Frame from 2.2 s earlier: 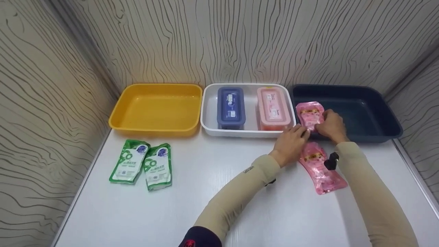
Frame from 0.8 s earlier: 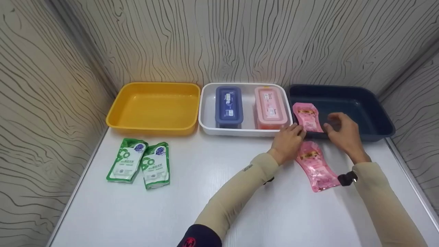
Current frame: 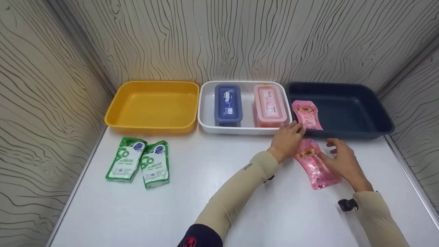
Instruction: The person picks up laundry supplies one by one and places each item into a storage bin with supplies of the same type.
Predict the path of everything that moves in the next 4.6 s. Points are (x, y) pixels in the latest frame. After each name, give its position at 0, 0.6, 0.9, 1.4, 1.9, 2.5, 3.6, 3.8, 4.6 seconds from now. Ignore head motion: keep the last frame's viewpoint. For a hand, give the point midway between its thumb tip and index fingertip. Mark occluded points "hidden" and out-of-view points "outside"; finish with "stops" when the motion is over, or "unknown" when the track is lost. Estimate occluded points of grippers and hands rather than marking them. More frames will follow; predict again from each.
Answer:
pink detergent pouch: (315, 165) (315, 164) (317, 165) (327, 166) (336, 162) (341, 150) (348, 129) (348, 127) (349, 120)
right hand: (326, 153) (326, 167) (329, 168) (340, 168) (349, 164) (353, 157) (362, 140) (363, 137) (364, 128)

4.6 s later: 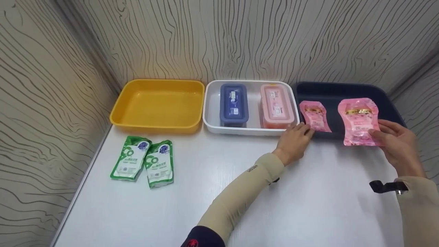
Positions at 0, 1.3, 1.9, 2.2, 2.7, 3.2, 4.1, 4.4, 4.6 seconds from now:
pink detergent pouch: (359, 122) (355, 113) (351, 113) (350, 114) (348, 115) (347, 115) (345, 117) stops
right hand: (375, 131) (370, 119) (369, 120) (368, 121) (364, 123) (361, 124) (358, 127) (359, 124) (361, 123)

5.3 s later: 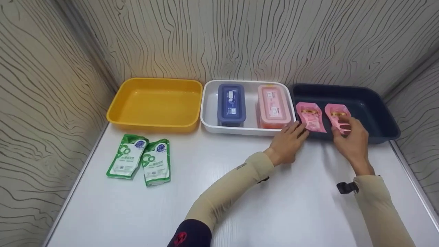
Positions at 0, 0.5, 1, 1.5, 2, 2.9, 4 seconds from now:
green and white detergent pouch: (156, 163) (156, 163) (156, 163) (156, 163) (156, 163) (158, 163) (166, 165)
left hand: (307, 148) (287, 153) (236, 156) (180, 158) (161, 168) stops
right hand: (341, 128) (316, 138) (291, 148) (257, 145) (229, 142) (200, 137) (199, 137)

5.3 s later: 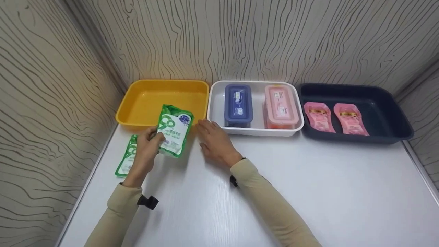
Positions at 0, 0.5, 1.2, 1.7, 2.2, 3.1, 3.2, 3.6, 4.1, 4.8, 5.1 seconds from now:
green and white detergent pouch: (174, 130) (175, 121) (174, 113) (177, 110) (178, 108) (187, 105) (187, 106) (189, 108) (190, 107) (189, 110) (189, 111)
left hand: (168, 137) (170, 128) (169, 121) (171, 117) (173, 116) (184, 112) (185, 112) (187, 113) (190, 116) (186, 122) (186, 122)

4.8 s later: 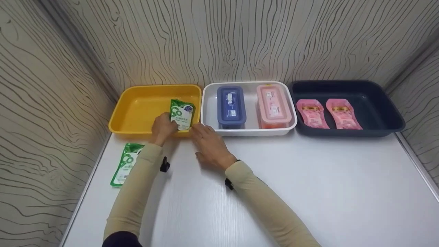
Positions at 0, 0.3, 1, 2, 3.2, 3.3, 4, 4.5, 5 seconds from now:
left hand: (180, 127) (180, 127) (178, 126) (164, 134) (134, 168) (132, 170) (130, 175) (130, 171) (128, 169)

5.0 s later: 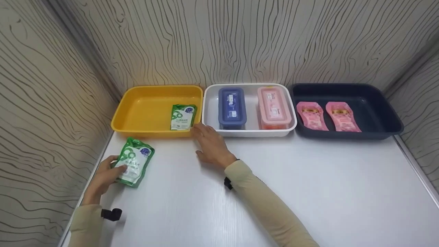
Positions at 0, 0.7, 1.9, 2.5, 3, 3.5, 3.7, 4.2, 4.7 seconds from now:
green and white detergent pouch: (134, 163) (129, 154) (134, 133) (138, 125) (141, 118) (145, 114) (145, 113) stops
left hand: (130, 167) (126, 160) (130, 143) (134, 135) (137, 128) (140, 123) (141, 122) (143, 122) (145, 120)

